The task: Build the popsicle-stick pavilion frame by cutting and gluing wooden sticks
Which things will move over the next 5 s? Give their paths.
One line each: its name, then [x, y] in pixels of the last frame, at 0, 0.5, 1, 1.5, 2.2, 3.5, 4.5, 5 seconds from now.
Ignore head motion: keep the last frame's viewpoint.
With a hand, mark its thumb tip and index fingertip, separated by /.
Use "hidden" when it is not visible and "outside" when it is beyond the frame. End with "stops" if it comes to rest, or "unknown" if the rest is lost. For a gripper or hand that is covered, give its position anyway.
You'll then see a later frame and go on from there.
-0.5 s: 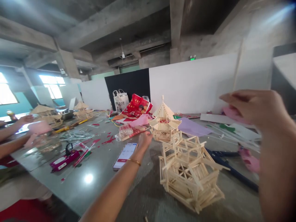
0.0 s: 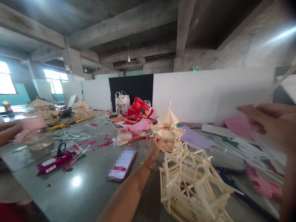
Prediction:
thin wooden stick: [259, 88] [267, 83] [282, 77] [270, 83] [256, 91] [256, 90] [252, 91] [252, 92]
left hand: [160, 139]/[159, 142] [162, 133]/[162, 136] [163, 134]/[163, 138] [165, 136]/[164, 139] [166, 135]/[164, 136] [166, 135]/[165, 137] [170, 136]/[166, 139] [169, 137]/[166, 139]

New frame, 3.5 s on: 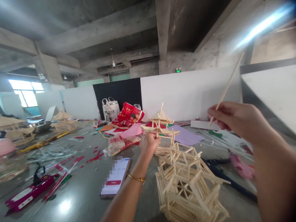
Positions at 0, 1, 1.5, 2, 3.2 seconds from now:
thin wooden stick: [226, 90] [223, 91] [224, 91] [223, 91] [198, 103]
left hand: [158, 138]/[157, 140] [161, 139]/[159, 142] [161, 140]/[159, 142] [160, 141]/[158, 143] [159, 148]/[157, 152]
right hand: [208, 111]/[209, 114] [207, 115]/[208, 114] [208, 115]/[208, 114] [208, 115]/[208, 114] [194, 128]/[203, 134]

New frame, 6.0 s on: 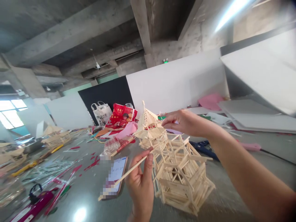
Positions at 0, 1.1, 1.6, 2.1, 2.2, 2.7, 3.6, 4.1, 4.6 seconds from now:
thin wooden stick: [133, 169] [137, 169] [139, 172] [140, 170] [140, 170] [141, 166] [139, 143] [141, 139] [138, 139]
left hand: [151, 158]/[148, 153] [153, 159]/[150, 155] [154, 159]/[152, 156] [146, 166]/[142, 160] [135, 164]/[130, 160] [149, 157]/[151, 158] [141, 137]/[142, 141] [143, 131]/[141, 133] unknown
right hand: [166, 126]/[162, 128] [168, 139]/[164, 142] [169, 141]/[164, 143] [169, 141]/[165, 143] [169, 141]/[165, 143] [170, 140]/[166, 143] [179, 123]/[175, 123] [175, 126]/[173, 125] [176, 125]/[174, 124]

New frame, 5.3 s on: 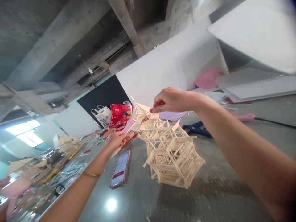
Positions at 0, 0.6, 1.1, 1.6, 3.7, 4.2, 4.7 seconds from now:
thin wooden stick: [126, 134] [117, 139] [110, 149] [113, 131] [126, 118] [118, 125] [118, 129]
stick pavilion model with pointed roof: [142, 119] [141, 124] [142, 124] [140, 121] [141, 122] [138, 124] [142, 124]
left hand: [131, 134]/[128, 139] [115, 145]/[118, 149] [108, 153]/[114, 157] [113, 134]/[114, 137] [122, 122]/[122, 125] [115, 127]/[118, 129] [115, 132]/[118, 132]
right hand: [156, 112]/[156, 112] [150, 122]/[153, 121] [145, 120]/[150, 119] [142, 112]/[145, 114] [141, 111]/[144, 113] [141, 114]/[144, 116] [146, 114]/[146, 116]

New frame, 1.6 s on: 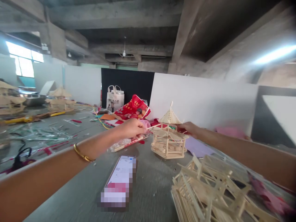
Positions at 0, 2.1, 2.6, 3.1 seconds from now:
thin wooden stick: [149, 129] [162, 121] [154, 125] [152, 129]
left hand: [148, 133]/[145, 136] [157, 124]/[152, 126] [150, 125]/[148, 128] [146, 129]/[147, 131]

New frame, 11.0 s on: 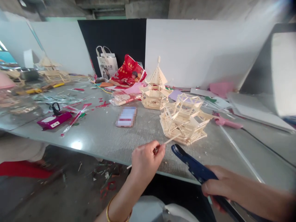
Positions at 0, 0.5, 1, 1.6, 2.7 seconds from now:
thin wooden stick: [157, 148] [156, 152] [153, 154] [140, 151] [141, 146]
dark blue cutting pliers: [205, 177] [198, 174] [195, 172] [180, 159] [179, 152]
left hand: [163, 146]/[158, 156] [162, 148]/[158, 158] [159, 149]/[158, 156] [143, 148]/[146, 150] [146, 141]/[147, 145]
right hand: [206, 188]/[206, 192] [198, 184]/[198, 189] [191, 178]/[195, 186] [174, 163]/[179, 167] [171, 156]/[175, 160]

